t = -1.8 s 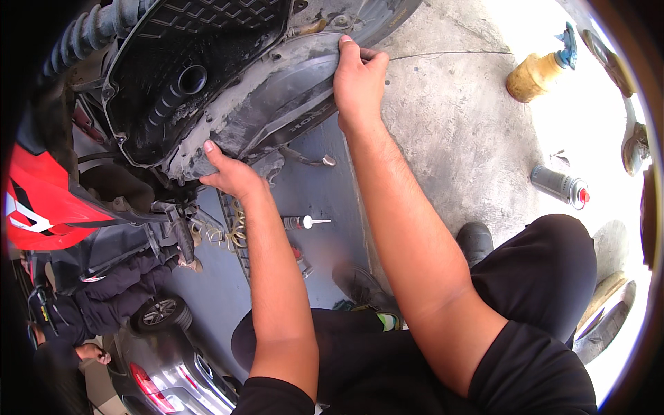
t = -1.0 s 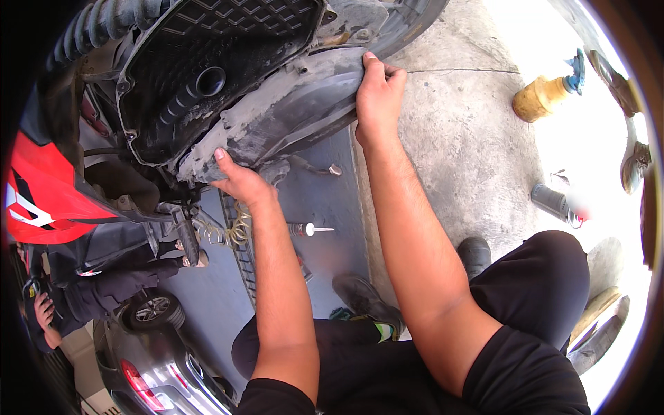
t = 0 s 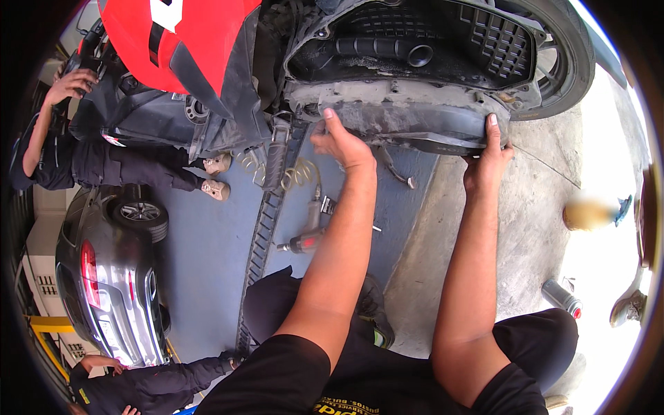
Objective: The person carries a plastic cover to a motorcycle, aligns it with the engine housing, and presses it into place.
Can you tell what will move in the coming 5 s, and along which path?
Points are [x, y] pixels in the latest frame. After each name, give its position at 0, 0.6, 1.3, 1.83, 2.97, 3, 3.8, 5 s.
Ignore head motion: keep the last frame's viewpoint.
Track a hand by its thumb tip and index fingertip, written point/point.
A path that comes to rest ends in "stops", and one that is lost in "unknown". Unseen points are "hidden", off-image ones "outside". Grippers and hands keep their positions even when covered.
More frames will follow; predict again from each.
dusty gray Honda transmission cover: [400, 114] [405, 110] [413, 120] [409, 158] [410, 117] stops
left hand: [329, 100]/[319, 119] [300, 97]/[320, 100] [300, 96]/[322, 99] [283, 141]/[311, 121] [296, 104]/[319, 112] [296, 102]/[319, 111] [296, 90]/[317, 97] [285, 95]/[308, 100]
right hand: [490, 115]/[503, 136] [485, 114]/[499, 131] [481, 126]/[496, 136] [509, 175]/[495, 157] [493, 112]/[495, 124] [492, 111]/[495, 124] [483, 114]/[496, 124] [459, 117]/[472, 132]

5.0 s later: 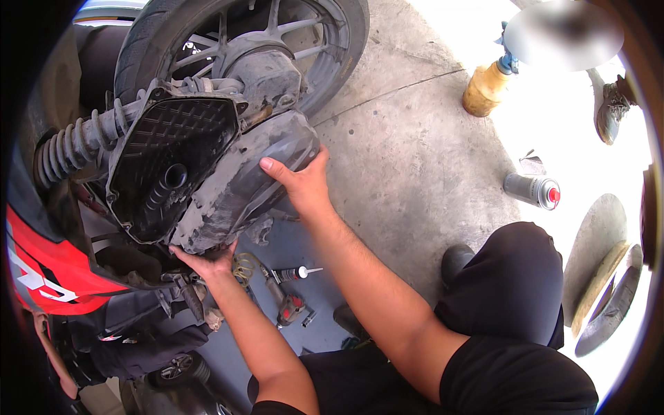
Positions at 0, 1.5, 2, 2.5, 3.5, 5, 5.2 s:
dusty gray Honda transmission cover: [247, 182] [237, 194] [243, 192] [242, 193] [241, 185] stops
left hand: [168, 247]/[192, 226] [178, 244]/[189, 232] [180, 229]/[191, 221] [180, 229]/[189, 222] [177, 238]/[187, 229] unknown
right hand: [262, 162]/[307, 140] [282, 142]/[316, 123] [292, 127]/[302, 123] [284, 132]/[296, 126] [270, 144]/[323, 127] [269, 144]/[314, 125] [269, 145]/[312, 125]

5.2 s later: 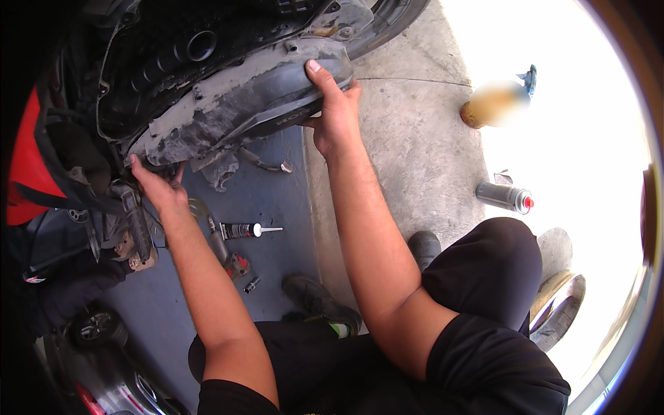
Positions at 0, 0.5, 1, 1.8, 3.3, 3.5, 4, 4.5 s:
dusty gray Honda transmission cover: [243, 103] [241, 103] [241, 103] [237, 110] [236, 108] [240, 107] [240, 108] [234, 121]
left hand: [132, 155]/[142, 151] [133, 152]/[143, 149] [135, 154]/[145, 152] [142, 146]/[153, 146] [139, 143]/[149, 142] [134, 154]/[145, 153] [128, 163]/[140, 158] [123, 174]/[139, 152]
right hand: [307, 64]/[337, 72] [306, 64]/[336, 76] [308, 64]/[337, 72] [325, 63]/[337, 73] [322, 63]/[334, 75] [307, 71]/[338, 82] [297, 69]/[334, 85] [323, 85]/[328, 94]

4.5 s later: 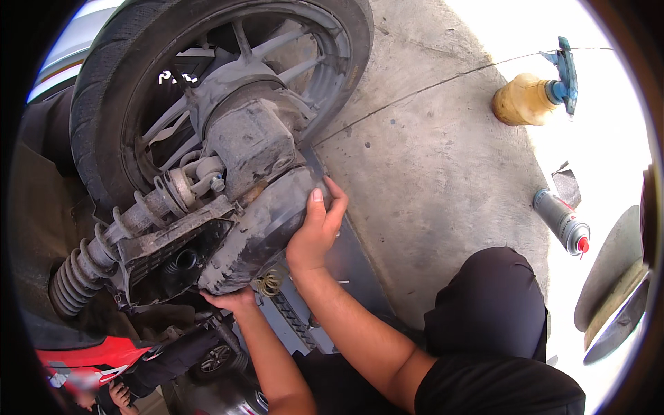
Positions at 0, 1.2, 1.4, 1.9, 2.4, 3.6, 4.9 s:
dusty gray Honda transmission cover: [261, 230] [298, 235] [299, 232] [273, 242] [294, 257] [334, 211] [270, 221]
right hand: [308, 190]/[326, 179] [340, 196]/[327, 191] [340, 194]/[327, 187] [337, 178]/[325, 179] [356, 186]/[338, 181] [350, 170]/[324, 170] [333, 154]/[322, 152]

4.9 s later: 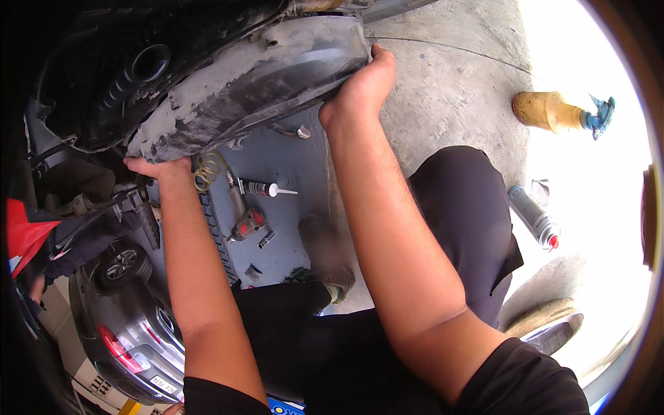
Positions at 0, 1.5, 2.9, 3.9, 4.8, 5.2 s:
dusty gray Honda transmission cover: [252, 88] [235, 80] [237, 67] [238, 77] [235, 78] [235, 91]
left hand: [124, 155]/[140, 118] [124, 140]/[139, 119] [126, 146]/[140, 127] [128, 145]/[144, 124] stops
right hand: [374, 44]/[350, 42] [303, 37]/[363, 21] unknown

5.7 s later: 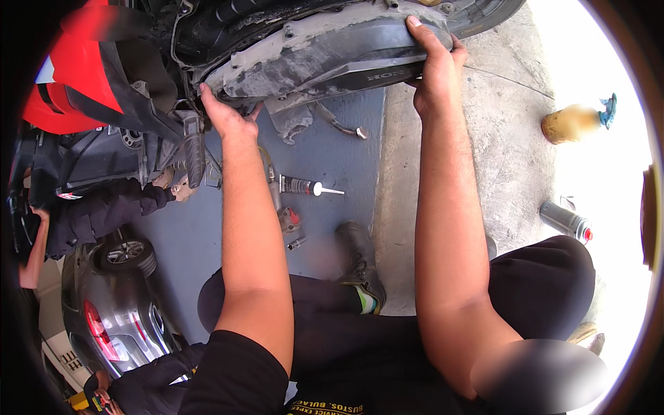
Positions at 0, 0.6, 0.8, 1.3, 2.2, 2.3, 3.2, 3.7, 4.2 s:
dusty gray Honda transmission cover: [327, 54] [327, 55] [330, 53] [328, 57] [323, 56] [326, 56] [329, 66] [375, 119] [376, 144]
right hand: [407, 22]/[444, 38] [396, 26]/[436, 38] [396, 26]/[438, 36] [395, 27]/[434, 38] [387, 29]/[437, 44] [388, 28]/[438, 42] [423, 37]/[432, 47] [481, 93]/[462, 81] [481, 120]/[472, 99]

